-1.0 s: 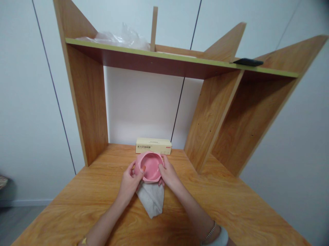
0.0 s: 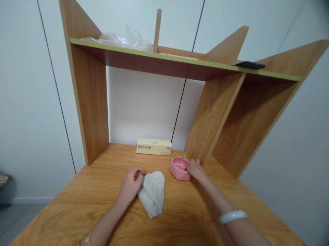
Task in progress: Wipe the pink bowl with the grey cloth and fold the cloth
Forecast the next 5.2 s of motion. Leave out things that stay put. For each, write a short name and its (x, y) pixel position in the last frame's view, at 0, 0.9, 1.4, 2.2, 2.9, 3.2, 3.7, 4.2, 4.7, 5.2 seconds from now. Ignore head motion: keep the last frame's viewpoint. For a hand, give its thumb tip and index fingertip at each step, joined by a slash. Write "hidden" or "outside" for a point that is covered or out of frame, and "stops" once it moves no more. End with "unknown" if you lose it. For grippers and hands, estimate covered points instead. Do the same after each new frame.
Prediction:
grey cloth: (153, 193) (156, 159) (164, 194) (160, 167) (197, 216) (197, 217) (183, 206) (177, 212) (190, 195) (195, 194)
left hand: (141, 174)/(145, 173) (140, 167)/(145, 168) unknown
right hand: (186, 162)/(185, 162) (167, 144)/(170, 147) (190, 163)/(192, 164) (187, 156)/(188, 156) (231, 206)/(242, 212) (229, 211)/(238, 207) (165, 210)/(162, 199) (193, 221)/(190, 217) (206, 197)/(207, 197) (150, 191)/(147, 176)

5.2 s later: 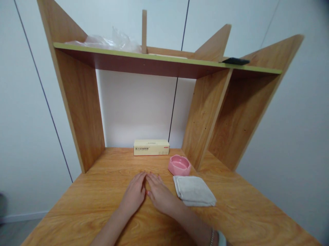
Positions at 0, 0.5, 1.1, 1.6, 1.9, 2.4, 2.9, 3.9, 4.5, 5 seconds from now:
right hand: (150, 193)/(146, 178) (151, 192)/(146, 180) (151, 192)/(146, 180) (151, 193)/(146, 180) (150, 192)/(146, 180) (150, 192)/(145, 180) (150, 192)/(145, 180) (150, 193)/(145, 180) (150, 192)/(146, 180) (160, 175)/(157, 167)

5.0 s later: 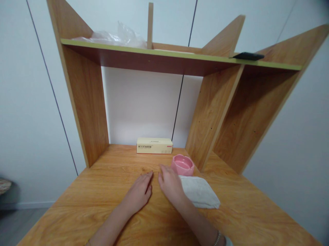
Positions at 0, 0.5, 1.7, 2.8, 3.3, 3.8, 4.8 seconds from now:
pink bowl: (183, 165) (181, 165) (131, 164) stops
grey cloth: (199, 192) (199, 192) (199, 192) (124, 181) (121, 193) stops
left hand: (150, 187)/(154, 174) (164, 200)/(158, 204) (159, 201)/(156, 207) unknown
right hand: (162, 174)/(159, 165) (188, 164)/(186, 165) (162, 168)/(159, 167) (127, 192)/(126, 187) (150, 175)/(148, 174) (163, 183)/(165, 173) (164, 183)/(165, 174)

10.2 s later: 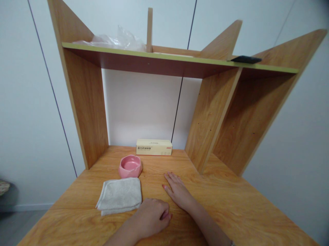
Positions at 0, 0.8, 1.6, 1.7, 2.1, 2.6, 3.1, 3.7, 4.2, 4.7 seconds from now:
grey cloth: (120, 196) (120, 196) (120, 196) (120, 196) (120, 196) (120, 196) (120, 196) (114, 195) (183, 180) (183, 180)
left hand: (167, 215)/(165, 222) (167, 215)/(164, 222) (167, 215)/(164, 222) (167, 215)/(164, 223) (166, 215)/(164, 222) (166, 215)/(164, 222) (166, 216)/(165, 223) (148, 170)/(144, 179) (124, 159)/(121, 162) (128, 166)/(125, 166)

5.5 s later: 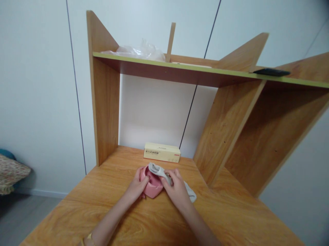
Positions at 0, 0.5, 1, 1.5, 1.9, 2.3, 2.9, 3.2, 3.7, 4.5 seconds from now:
pink bowl: (151, 183) (155, 183) (160, 189) (161, 191) (163, 192) (162, 189) (161, 186) (161, 186) (163, 188) (162, 185)
grey cloth: (170, 180) (170, 187) (173, 187) (173, 183) (173, 183) (173, 185) (175, 183) (174, 185) (175, 182) (174, 189)
left hand: (149, 176)/(147, 169) (156, 182)/(153, 167) (163, 193)/(161, 171) (161, 195)/(163, 173) (161, 197)/(165, 174) (164, 192)/(158, 167) (163, 193)/(158, 178) (163, 195)/(159, 178) (165, 196)/(160, 177) (166, 193)/(156, 171)
right hand: (163, 177)/(161, 174) (164, 184)/(170, 178) (171, 180)/(176, 167) (173, 182)/(177, 166) (173, 184)/(176, 168) (175, 183)/(176, 170) (175, 182)/(181, 167) (174, 183)/(180, 168) (174, 183)/(179, 167) (175, 183)/(178, 170)

